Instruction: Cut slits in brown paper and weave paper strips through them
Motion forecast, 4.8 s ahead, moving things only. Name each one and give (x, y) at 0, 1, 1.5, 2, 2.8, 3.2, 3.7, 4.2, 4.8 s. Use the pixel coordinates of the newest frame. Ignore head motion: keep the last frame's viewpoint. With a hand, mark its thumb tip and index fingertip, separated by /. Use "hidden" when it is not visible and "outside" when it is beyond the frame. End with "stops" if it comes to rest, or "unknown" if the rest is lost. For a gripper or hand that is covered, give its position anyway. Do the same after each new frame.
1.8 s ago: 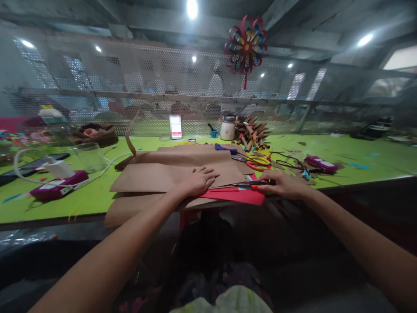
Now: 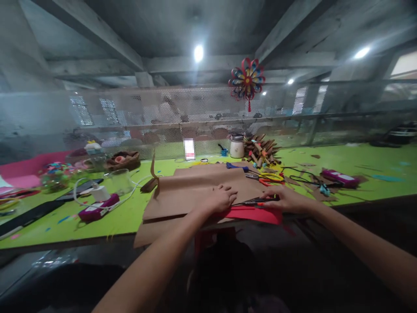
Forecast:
red-handled scissors: (257, 202) (255, 203) (248, 203) (241, 205) (232, 208) (239, 208) (238, 208) (232, 211) (215, 217)
large creased brown paper sheet: (195, 191) (201, 187) (200, 187) (201, 188) (201, 187) (202, 187) (209, 190) stops
left hand: (236, 198)/(238, 195) (219, 199)/(224, 194) (219, 199)/(224, 194) (219, 199)/(224, 194) (220, 198)/(224, 194) (223, 195)/(224, 198) (204, 207)/(210, 205) stops
right hand: (263, 206)/(261, 204) (264, 208)/(260, 204) (255, 208)/(253, 207) (246, 211)/(243, 208) (236, 213)/(235, 211) (247, 212)/(246, 210) (244, 214)/(242, 210) (237, 216)/(235, 213) (218, 221)/(219, 219)

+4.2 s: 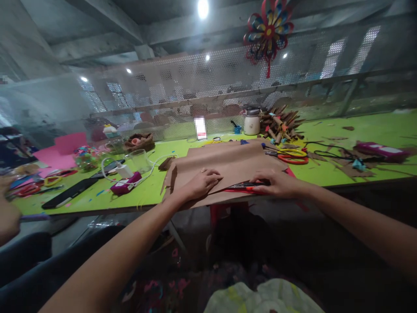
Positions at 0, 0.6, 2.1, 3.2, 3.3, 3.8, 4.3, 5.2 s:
red-handled scissors: (246, 185) (230, 190) (224, 194) (213, 198) (212, 198) (203, 199) (199, 202) (297, 156)
left hand: (217, 182)/(224, 180) (219, 182)/(224, 179) (203, 190)/(209, 188) (201, 190)/(208, 186) (200, 191)/(206, 186) (199, 191)/(205, 185) (200, 193)/(205, 186) (217, 190)/(210, 184)
right hand: (253, 189)/(250, 187) (233, 194)/(233, 193) (229, 197)/(231, 196) (219, 201)/(218, 199) (219, 201)/(219, 200) (208, 204)/(207, 202) (201, 206)/(204, 204) (307, 156)/(308, 156)

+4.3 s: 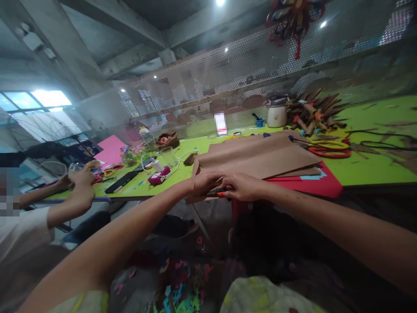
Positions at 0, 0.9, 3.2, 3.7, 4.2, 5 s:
red-handled scissors: (220, 191) (333, 146) (325, 152) stops
large creased brown paper sheet: (250, 158) (243, 160) (241, 149) (241, 144) (244, 143) (240, 157)
smaller brown paper piece: hidden (243, 188) hidden (251, 209) (256, 180) (226, 188)
stack of brown, blue and red sheets: (303, 178) (303, 178) (268, 161) (257, 155) (260, 152) (278, 176)
left hand: (221, 184)/(226, 178) (237, 182)/(231, 176) (233, 164)/(238, 167) (233, 158)/(235, 160) (233, 154)/(235, 155) (241, 178)/(241, 173)
right hand: (223, 196)/(225, 194) (347, 146)/(349, 146) unknown

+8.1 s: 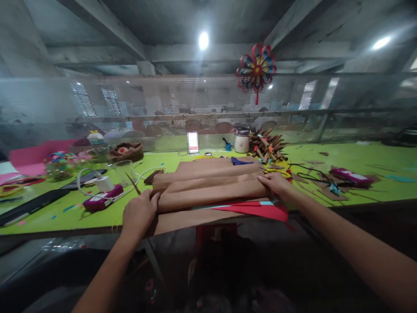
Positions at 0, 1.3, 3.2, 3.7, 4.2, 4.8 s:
large creased brown paper sheet: (212, 190) (222, 143) hidden (227, 142) (227, 204) (224, 229)
left hand: (158, 193)/(153, 196) (148, 140)/(146, 126) unknown
right hand: (256, 176)/(264, 187) (263, 141)/(266, 139) unknown

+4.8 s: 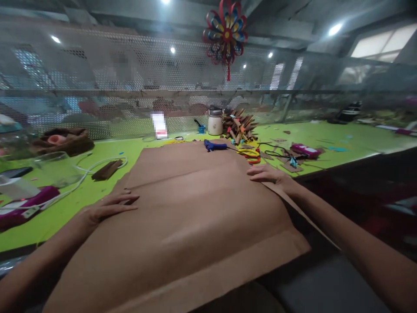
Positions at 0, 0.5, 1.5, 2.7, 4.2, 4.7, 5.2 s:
large creased brown paper sheet: (192, 222) (200, 228) (191, 215) (188, 181) (191, 191) (197, 191) hidden
left hand: (123, 215)/(135, 210) (119, 242)/(135, 222) (116, 235)/(128, 222) (123, 214)/(119, 218) (126, 210)/(128, 192) (194, 209)/(190, 191) unknown
right hand: (259, 189)/(255, 181) (267, 189)/(255, 186) (255, 185)/(246, 183) (247, 168)/(249, 170) (246, 176)/(245, 166) unknown

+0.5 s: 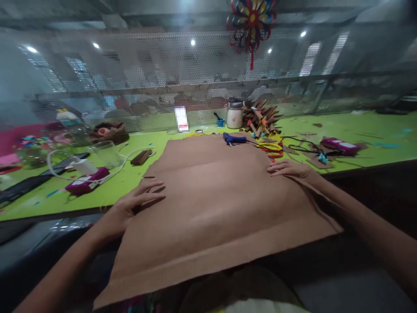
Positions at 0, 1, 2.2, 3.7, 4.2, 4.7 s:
large creased brown paper sheet: (218, 209) (210, 197) (207, 168) (210, 177) (216, 177) hidden
left hand: (154, 212)/(164, 198) (151, 207)/(158, 198) (156, 190)/(152, 193) (156, 188)/(158, 174) (213, 193)/(209, 177) unknown
right hand: (286, 180)/(273, 177) (274, 175)/(264, 173) (266, 158)/(268, 161) (264, 167)/(264, 158) unknown

